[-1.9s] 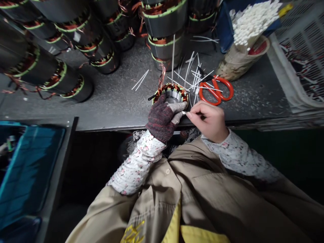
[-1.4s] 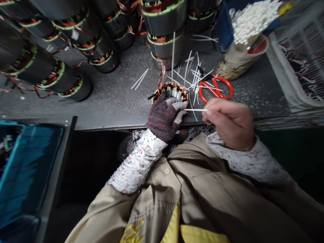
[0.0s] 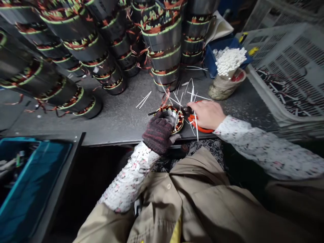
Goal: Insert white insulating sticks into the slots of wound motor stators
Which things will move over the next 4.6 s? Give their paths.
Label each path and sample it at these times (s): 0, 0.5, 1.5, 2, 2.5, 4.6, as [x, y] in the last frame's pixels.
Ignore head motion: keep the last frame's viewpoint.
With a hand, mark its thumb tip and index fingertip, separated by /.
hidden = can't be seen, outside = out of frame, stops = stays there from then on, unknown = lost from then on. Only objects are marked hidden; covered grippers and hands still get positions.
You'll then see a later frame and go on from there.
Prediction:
wound motor stator: [169, 120] [171, 120] [131, 116] [125, 114] [119, 113] [119, 113]
wound motor stator: [161, 32] [161, 32] [161, 32] [153, 75] [147, 105] [167, 118]
red-handled scissors: [196, 119] [208, 126] [197, 107] [199, 107] [202, 107] [202, 107]
left hand: [179, 135]/[173, 127] [179, 135]/[176, 125] [146, 122]/[141, 113] unknown
right hand: [195, 116]/[189, 106] [202, 125]/[195, 118] [198, 114]/[196, 105] [197, 115]/[195, 111] [214, 103]/[212, 104] [203, 149]/[196, 152]

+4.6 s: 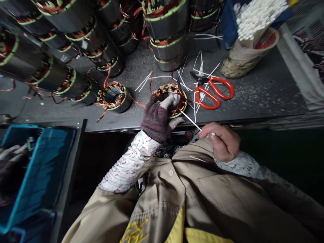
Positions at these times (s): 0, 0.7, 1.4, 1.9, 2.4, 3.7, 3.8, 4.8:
thin white stick: [193, 123] [184, 113] [187, 112] [179, 91] [183, 79] hidden hidden hidden
thin white stick: hidden hidden hidden hidden hidden [308, 22] [265, 84] [186, 113]
left hand: [183, 117]/[177, 100] [177, 109]/[180, 108] [183, 115]/[177, 95] [192, 117]/[180, 95] [165, 112]/[170, 112] [187, 116]/[182, 112] [186, 116]/[181, 112] [183, 111]/[186, 106]
right hand: [208, 135]/[200, 139] [187, 112]/[185, 119] [196, 115]/[193, 126] [192, 75]/[187, 93] [178, 116]/[178, 117] [238, 72]/[240, 77] [218, 99]/[219, 100] [187, 112]/[190, 121]

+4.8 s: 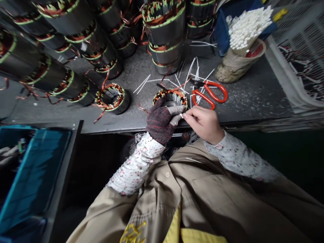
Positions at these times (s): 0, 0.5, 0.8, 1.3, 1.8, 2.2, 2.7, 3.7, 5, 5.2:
wound motor stator: [171, 106] [170, 104] [172, 105] [173, 106] [177, 105] [173, 104] [172, 103] [172, 104] [175, 105] [172, 105]
thin white stick: [183, 115] [191, 115] [196, 108] [192, 77] [181, 71] [173, 67] [172, 67] [173, 67] hidden hidden
thin white stick: hidden hidden hidden hidden hidden [247, 61] [205, 120] [186, 111] [191, 113] [208, 77]
left hand: [180, 114]/[183, 109] [182, 115]/[180, 109] [186, 116]/[179, 116] [166, 117]/[172, 113] [168, 121]/[175, 115] [183, 118]/[180, 114] [184, 119]/[179, 114] [178, 115]/[174, 95] [187, 119]/[180, 122] [185, 119]/[180, 118]
right hand: [184, 115]/[187, 123] [193, 122]/[194, 131] [205, 99]/[204, 114] [182, 118]/[175, 118] [241, 65]/[244, 68] [245, 68]/[246, 70] [207, 130]/[204, 130] [186, 111]/[185, 118] [201, 92]/[203, 108] [182, 101]/[185, 108]

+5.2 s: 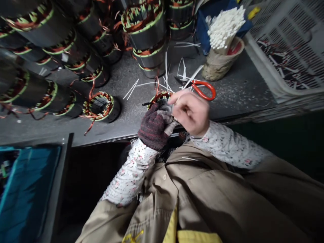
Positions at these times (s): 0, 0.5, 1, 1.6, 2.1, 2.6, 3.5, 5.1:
wound motor stator: [162, 108] [164, 110] [164, 110] [164, 110] [164, 109] [164, 108] [107, 100] [72, 96]
wound motor stator: [144, 26] [144, 26] [144, 26] [144, 26] [144, 26] [144, 26] [144, 26] [129, 24]
red-handled scissors: [197, 87] [197, 93] [203, 108] [197, 119] [196, 115] [198, 113] [196, 93] [192, 93]
left hand: [177, 120]/[172, 120] [176, 126]/[167, 117] [175, 128]/[165, 120] [174, 130]/[167, 118] [173, 128]/[169, 116] [174, 130]/[169, 115] [115, 103]/[113, 102] [142, 20]/[143, 26]
right hand: [169, 105]/[175, 110] [200, 96]/[194, 83] [196, 107]/[188, 99] [196, 118]/[187, 113] [192, 117]/[184, 110] [193, 116]/[184, 108] [194, 103]/[194, 94] [193, 93]/[190, 94]

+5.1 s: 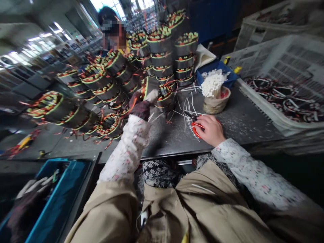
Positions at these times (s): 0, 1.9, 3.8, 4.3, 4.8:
wound motor stator: [150, 90] hidden [169, 137] [171, 137] [166, 136]
thin white stick: hidden [174, 143] [169, 125] hidden hidden
right hand: [195, 124]/[193, 125] [178, 146]/[178, 149] [173, 148]/[174, 145] [194, 126]/[197, 128] [196, 121]/[196, 118]

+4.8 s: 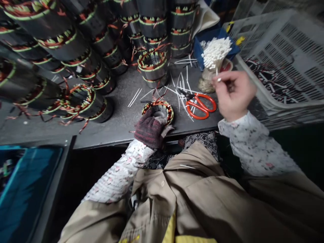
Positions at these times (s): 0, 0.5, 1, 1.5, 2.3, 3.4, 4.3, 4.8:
thin white stick: [218, 75] [180, 128] [170, 123] [173, 123] [166, 101] hidden hidden hidden
thin white stick: hidden hidden hidden hidden hidden [208, 103] [171, 120] [170, 122]
left hand: [171, 128]/[168, 123] [171, 125]/[167, 113] [168, 122]/[170, 118] [169, 122]/[170, 117] [165, 128]/[167, 119] [172, 124]/[167, 122] [170, 124]/[161, 105] [169, 120]/[169, 116]
right hand: [194, 97]/[194, 94] [191, 136]/[189, 141] [173, 122]/[174, 129] [173, 122]/[178, 132] [177, 122]/[174, 124] [198, 114]/[197, 118] [172, 117]/[174, 126] [171, 121]/[175, 128]

